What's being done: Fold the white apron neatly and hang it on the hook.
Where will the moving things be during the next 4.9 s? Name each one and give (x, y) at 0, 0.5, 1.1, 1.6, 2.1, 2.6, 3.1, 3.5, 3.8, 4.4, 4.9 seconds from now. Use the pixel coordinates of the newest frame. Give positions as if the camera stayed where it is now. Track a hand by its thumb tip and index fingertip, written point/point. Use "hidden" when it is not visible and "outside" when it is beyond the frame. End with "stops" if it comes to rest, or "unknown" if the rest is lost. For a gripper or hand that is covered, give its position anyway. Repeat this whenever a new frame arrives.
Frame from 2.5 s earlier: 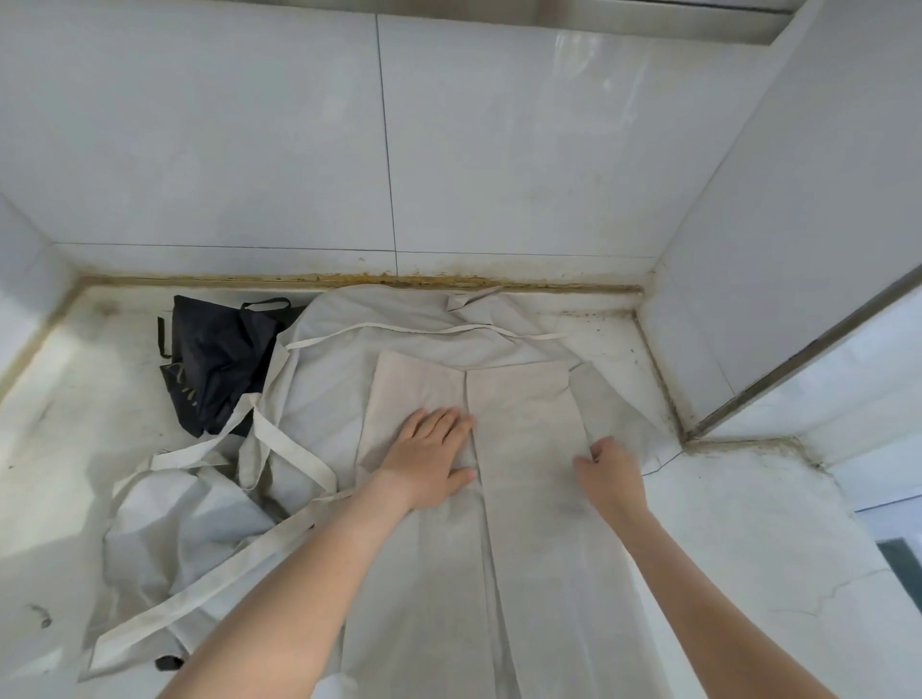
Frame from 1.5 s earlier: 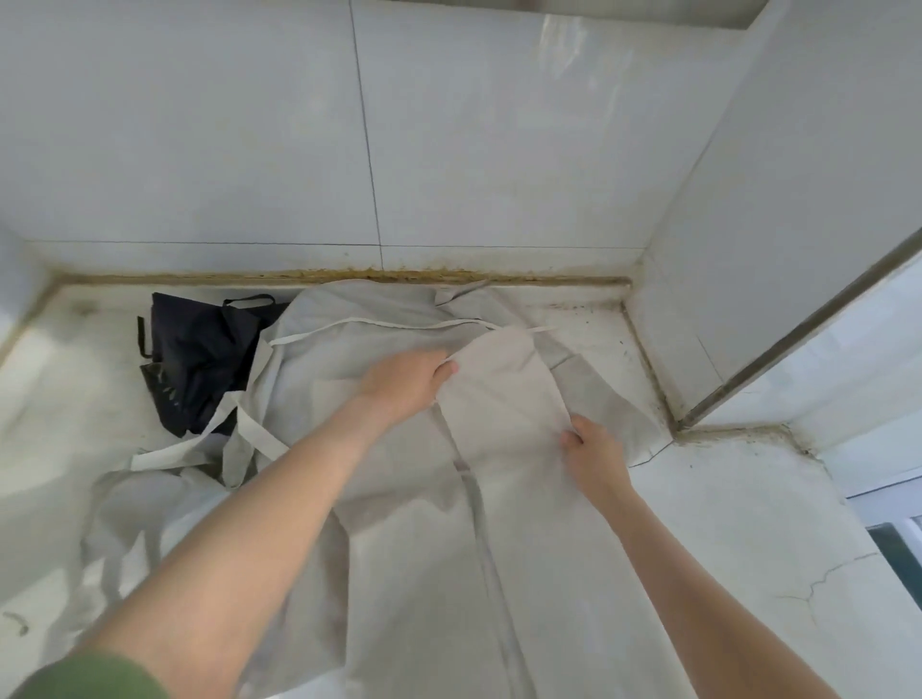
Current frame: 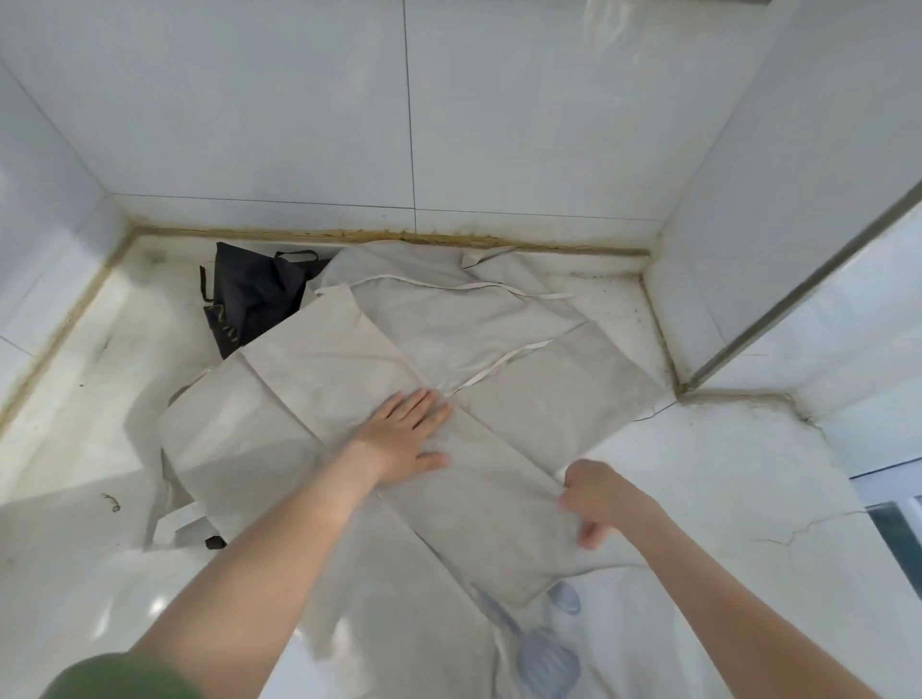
off-white apron with black utensil print: (454, 555) (449, 485) (460, 504) (466, 496) (457, 493) (472, 493) (470, 498) (475, 511) (480, 507) (480, 506) (438, 509)
left hand: (447, 451)/(448, 397) (411, 427)/(388, 384) (508, 497)/(500, 425) (516, 508)/(508, 429) (554, 529)/(541, 435) (556, 502)/(538, 420) (551, 526)/(552, 510) (585, 562)/(585, 555) (608, 549)/(583, 554) (590, 575)/(592, 489) (579, 535)/(585, 496)
right hand: (580, 499)/(573, 505) (558, 393)/(556, 341) (511, 501)/(514, 431) (653, 497)/(629, 449) (633, 531)/(615, 496) (605, 519)/(615, 537) (621, 591)/(611, 589) (663, 676)/(647, 690) (757, 598)/(759, 578) (781, 543)/(792, 509) (636, 575)/(631, 582)

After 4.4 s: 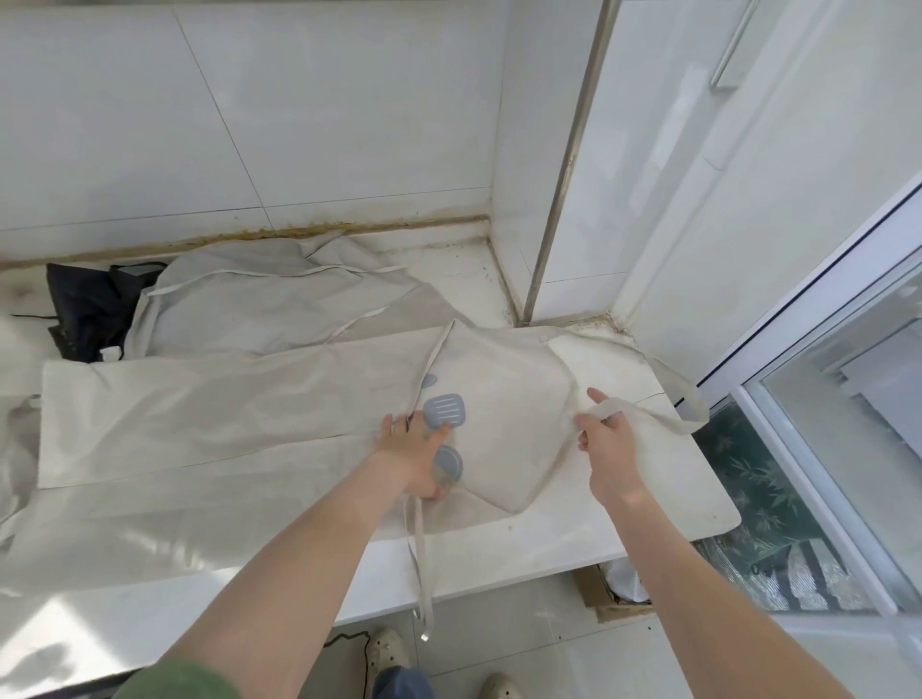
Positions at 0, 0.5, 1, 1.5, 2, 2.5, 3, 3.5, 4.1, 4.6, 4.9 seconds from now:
off-white apron with black utensil print: (324, 440) (287, 449) (272, 440) (278, 436) (291, 438) (298, 432) (297, 429) (288, 430) (280, 440) (258, 444) (273, 449)
left hand: (443, 486)/(445, 418) (428, 454)/(439, 425) (414, 406)/(420, 393) (427, 346)/(422, 372) (450, 335)/(454, 342) (460, 378)/(464, 340) (450, 356)/(449, 361) (469, 386)/(473, 388) (455, 400)/(444, 391) (400, 358)/(413, 362) (346, 389)/(345, 393)
right hand: (580, 422)/(588, 395) (464, 470)/(455, 474) (544, 417)/(548, 396) (500, 353)/(491, 354) (479, 348)/(487, 351) (491, 314)/(493, 318) (495, 357)/(499, 324) (521, 408)/(541, 375) (558, 439)/(554, 444) (405, 356)/(394, 375) (448, 383)/(444, 379)

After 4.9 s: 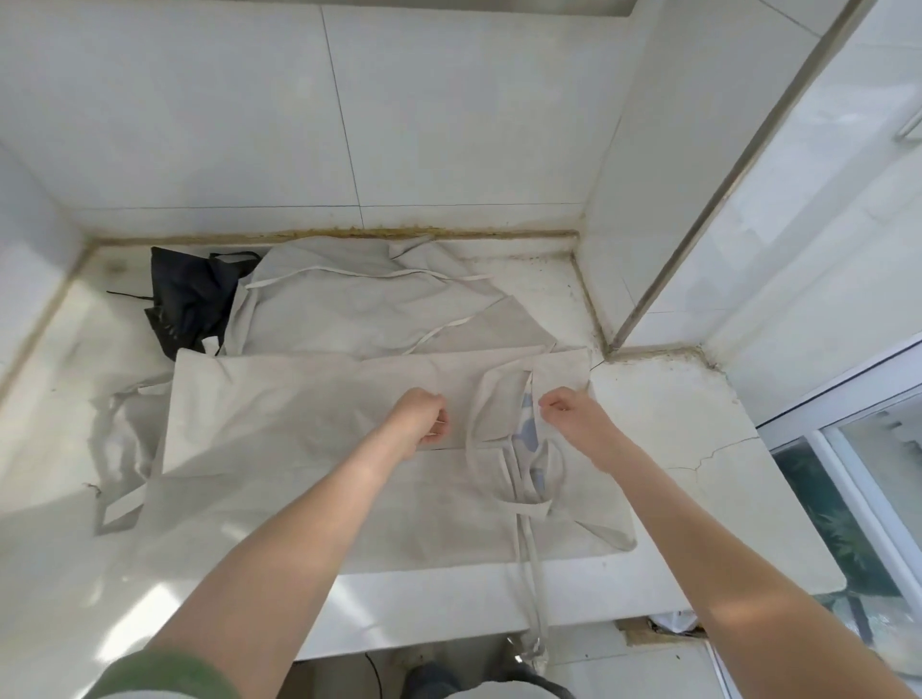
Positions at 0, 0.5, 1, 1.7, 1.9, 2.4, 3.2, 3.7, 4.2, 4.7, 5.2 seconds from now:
off-white apron with black utensil print: (375, 461) (378, 461) (380, 458) (392, 450) (399, 443) (418, 451) (395, 453) (403, 465) (405, 464) (416, 464) (417, 457)
left hand: (441, 404)/(444, 410) (467, 441)/(473, 435) (441, 398)/(433, 377) (589, 350)/(575, 361) (573, 337)/(567, 348) (594, 424)/(593, 390) (573, 466)/(571, 410) (584, 472)/(575, 416) (489, 432)/(477, 389) (347, 414)/(357, 368) (290, 399)/(283, 376)
right hand: (547, 409)/(539, 403) (558, 438)/(559, 425) (592, 424)/(595, 414) (593, 402)/(595, 407) (603, 400)/(604, 404) (596, 426)/(599, 406) (652, 477)/(645, 474) (661, 512)/(641, 480) (539, 459)/(542, 407) (463, 409)/(458, 375) (374, 372)/(367, 347)

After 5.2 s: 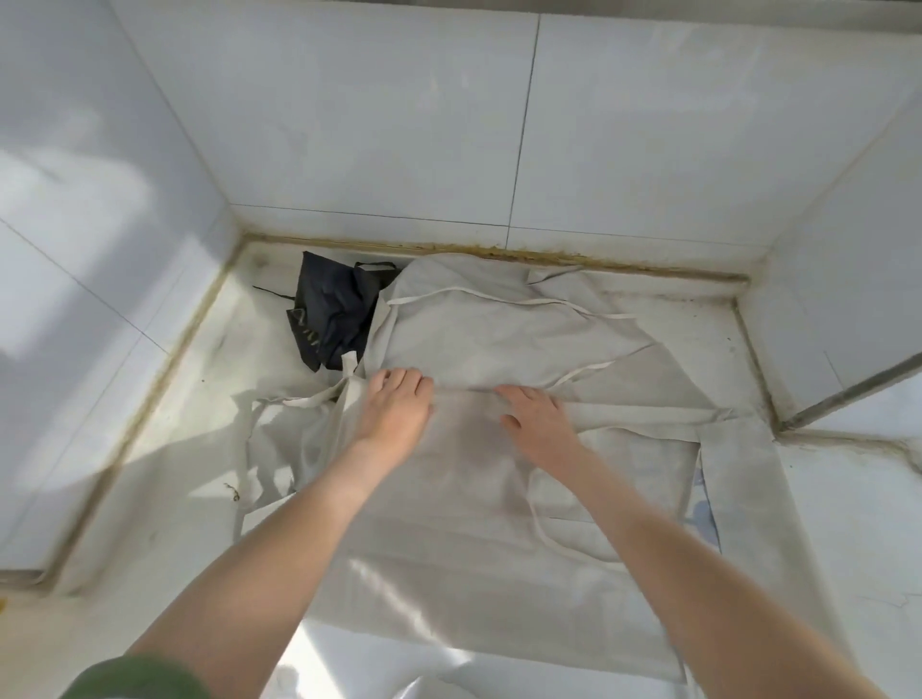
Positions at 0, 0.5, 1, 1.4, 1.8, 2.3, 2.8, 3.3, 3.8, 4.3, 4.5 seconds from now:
off-white apron with black utensil print: (547, 519) (519, 525) (518, 539) (522, 560) (544, 504) (544, 540) (532, 547) (550, 540) (543, 550) (541, 546) (536, 541)
left hand: (417, 428)/(414, 404) (400, 377)/(370, 396) (453, 414)/(464, 418) (446, 460)/(444, 450) (446, 401)/(469, 386) (499, 529)/(462, 517) (559, 516)/(588, 469) (641, 502)/(668, 466) (645, 558)/(696, 491) (628, 554)/(692, 505) (633, 564)/(700, 503)
right hand: (506, 413)/(499, 382) (517, 399)/(513, 402) (520, 447)/(517, 422) (611, 472)/(592, 456) (653, 432)/(629, 403) (623, 563)/(581, 504) (778, 447)/(811, 410) (809, 546)/(788, 530) (821, 487)/(755, 505) (810, 485)/(772, 499) (804, 518)/(819, 478)

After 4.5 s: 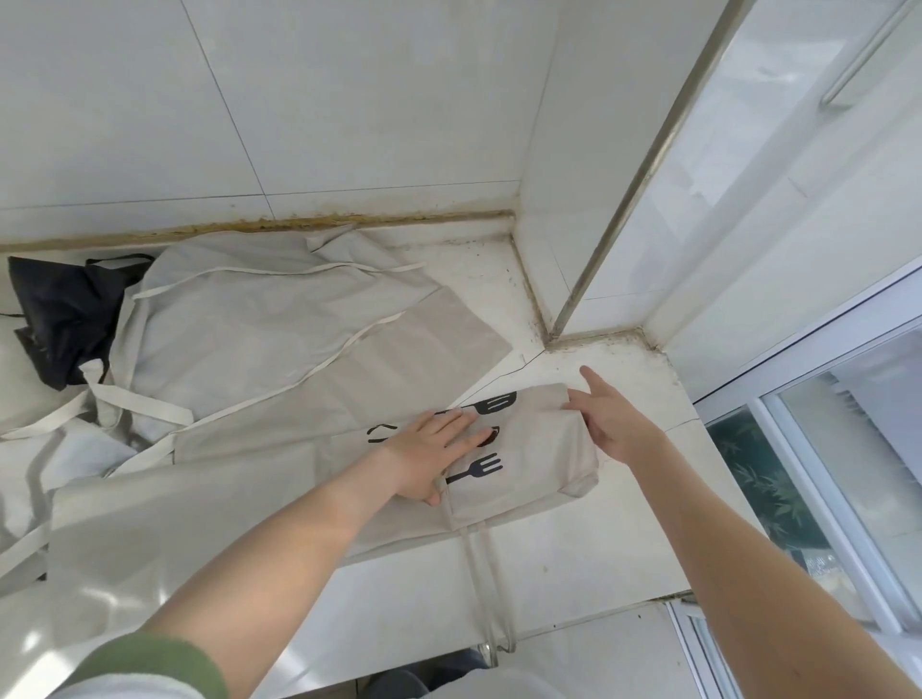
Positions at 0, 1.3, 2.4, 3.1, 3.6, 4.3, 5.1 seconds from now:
off-white apron with black utensil print: (331, 497) (328, 514) (343, 509) (473, 485) (499, 476) (479, 475) (466, 471)
left hand: (437, 492)/(485, 421) (469, 510)/(477, 421) (482, 468)/(481, 445) (419, 492)/(416, 446) (310, 496)/(296, 472) (260, 463)/(263, 480) (241, 518)/(260, 515)
right hand: (560, 410)/(579, 375) (591, 487)/(579, 472) (503, 469)/(500, 425) (555, 456)/(559, 414) (433, 469)/(443, 427) (339, 500)/(350, 465) (336, 501)/(344, 446)

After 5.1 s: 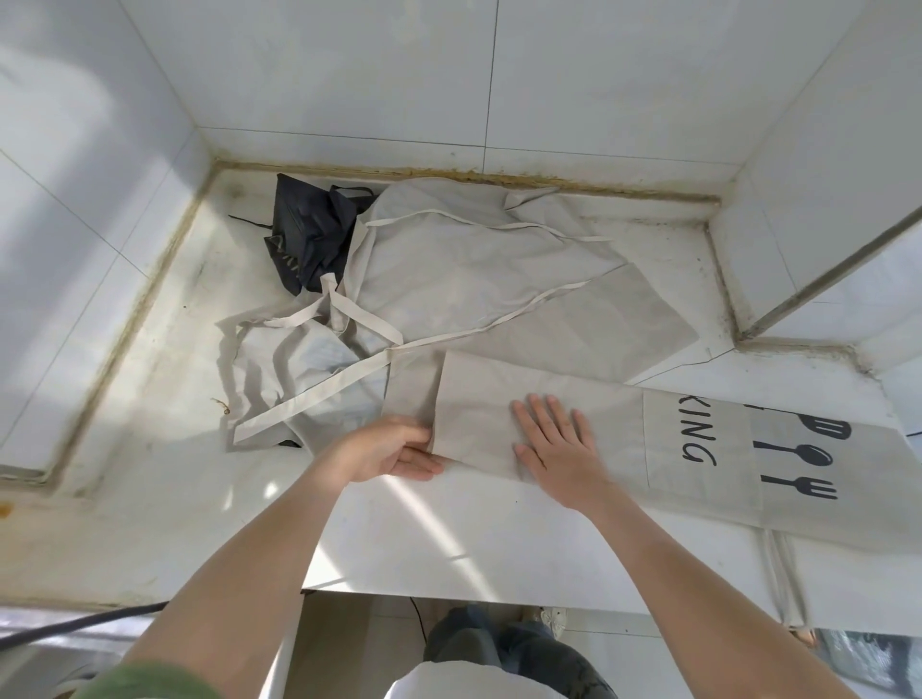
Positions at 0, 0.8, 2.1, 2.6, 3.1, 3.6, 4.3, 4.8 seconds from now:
off-white apron with black utensil print: (663, 447) (675, 456) (684, 454) (694, 454) (684, 457) stops
left hand: (431, 438)/(445, 440) (499, 409)/(493, 413) (517, 430)/(516, 389) (506, 421)/(487, 388) (539, 401)/(546, 416) (521, 426)/(511, 429) (552, 420)/(578, 414) (542, 430)/(543, 441)
right hand: (523, 444)/(526, 397) (506, 407)/(496, 403) (523, 455)/(537, 423) (545, 452)/(547, 404) (546, 394)/(510, 410) (564, 441)/(590, 419) (559, 403)/(536, 411) (587, 430)/(604, 428)

